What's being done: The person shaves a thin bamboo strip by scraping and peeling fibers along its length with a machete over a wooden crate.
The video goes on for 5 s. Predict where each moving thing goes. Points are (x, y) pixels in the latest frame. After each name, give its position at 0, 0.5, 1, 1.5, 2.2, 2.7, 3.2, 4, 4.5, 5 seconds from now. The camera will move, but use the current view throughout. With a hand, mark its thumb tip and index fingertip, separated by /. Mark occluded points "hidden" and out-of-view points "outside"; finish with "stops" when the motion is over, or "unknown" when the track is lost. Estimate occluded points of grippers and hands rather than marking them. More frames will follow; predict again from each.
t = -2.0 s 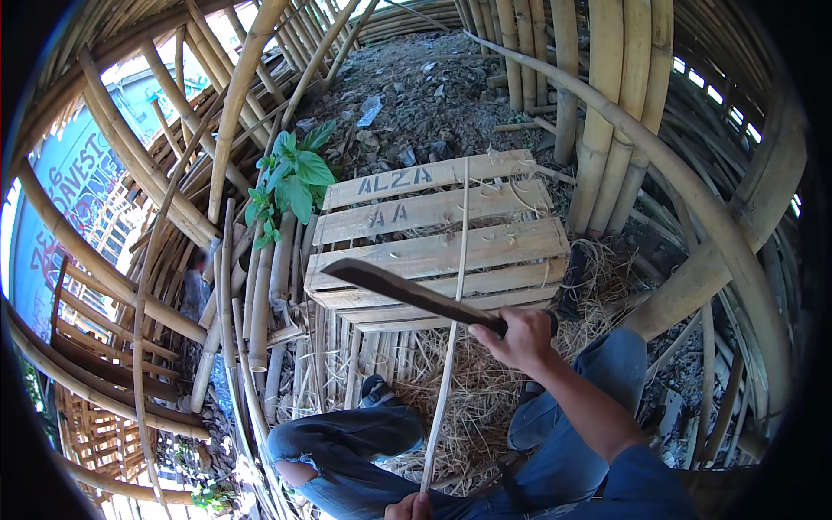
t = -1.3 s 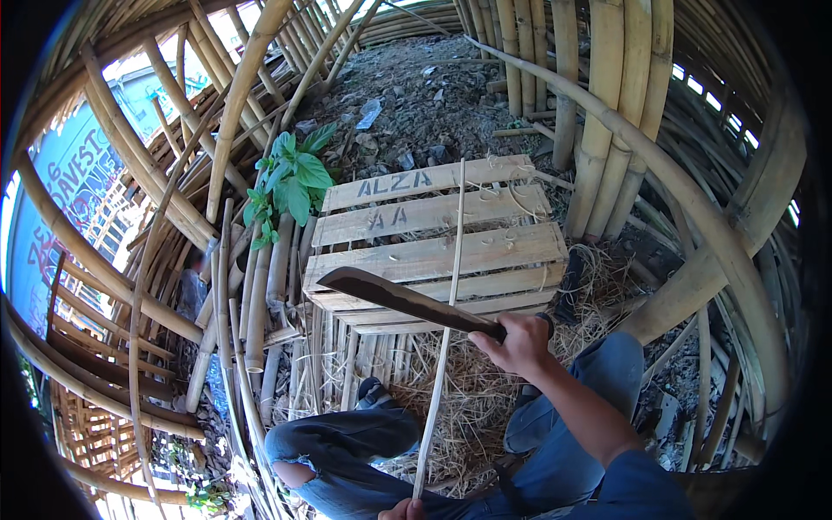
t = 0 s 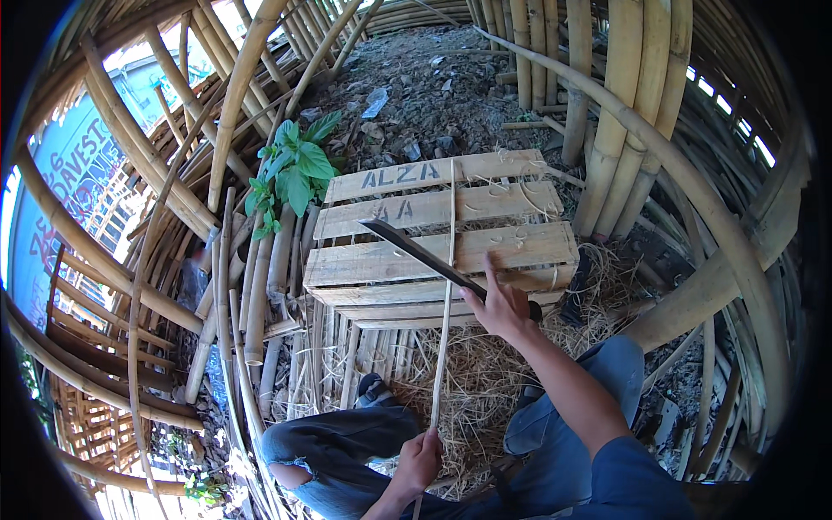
thin bamboo strip: (445, 331) (442, 328) (443, 336) (440, 360) (423, 337) (440, 336) (431, 347) (441, 340) (440, 337) (433, 352)
left hand: (432, 429)/(441, 451) (431, 420)/(440, 444) (428, 449)/(437, 473) outside/(415, 519) (405, 461)/(410, 473) (425, 415)/(430, 443) (408, 470)/(415, 494) (426, 443)/(432, 470) (424, 436)/(430, 463) (415, 488)/(418, 511)

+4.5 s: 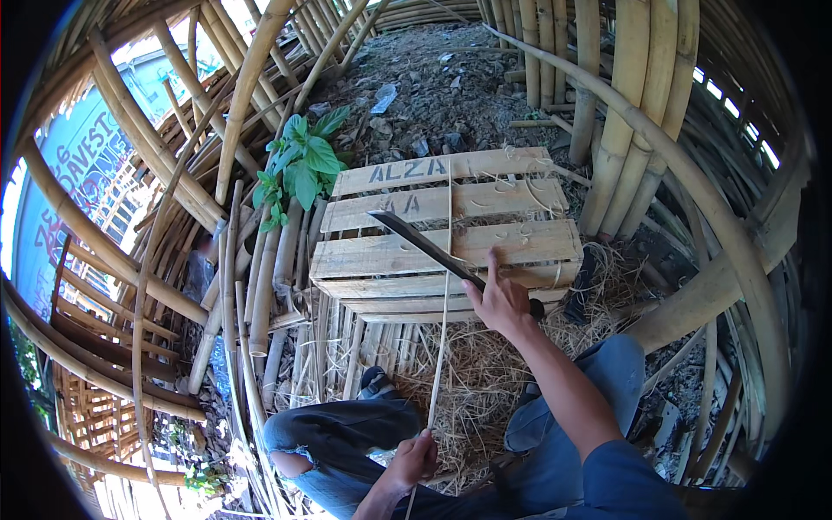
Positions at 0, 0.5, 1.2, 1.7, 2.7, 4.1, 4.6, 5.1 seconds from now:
machete: (452, 264) (454, 262) (449, 260) (453, 259) (454, 261) (474, 229) (462, 282) (593, 254)
thin bamboo strip: (443, 331) (436, 346) (450, 329) (448, 333) (450, 336) (369, 357) (343, 338) (353, 337)
left hand: (425, 429)/(430, 456) (414, 482)/(417, 504) (425, 429)/(428, 459) (422, 441)/(425, 469) (428, 451)/(433, 480) outside (361, 497)/(363, 500) (364, 491)/(372, 498)
right hand: (468, 283)/(497, 250) (468, 281)/(498, 248) (465, 280)/(493, 248) (467, 276)/(494, 251) (468, 281)/(493, 250) (480, 271)/(503, 259) (471, 306)/(482, 308) (580, 267)/(582, 277)

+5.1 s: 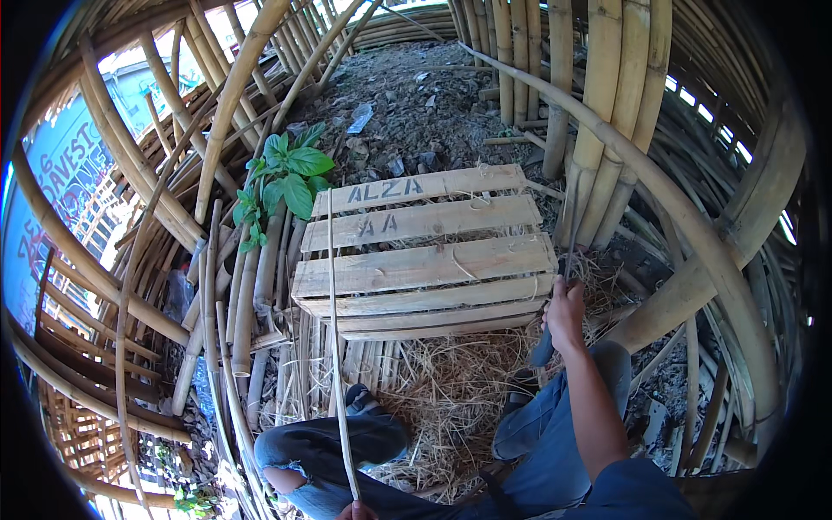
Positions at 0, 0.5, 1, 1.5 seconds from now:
machete: (568, 264) (498, 321) (563, 286) (433, 270)
thin bamboo strip: (335, 355) (337, 358) (383, 328) (418, 326)
left hand: (356, 507)/(366, 513) (353, 505)/(361, 513) (382, 475)/(393, 477) (414, 363)/(429, 371)
right hand: (556, 277)/(558, 286) (505, 338)/(508, 343) (551, 318)/(574, 293) (470, 305)/(474, 263)

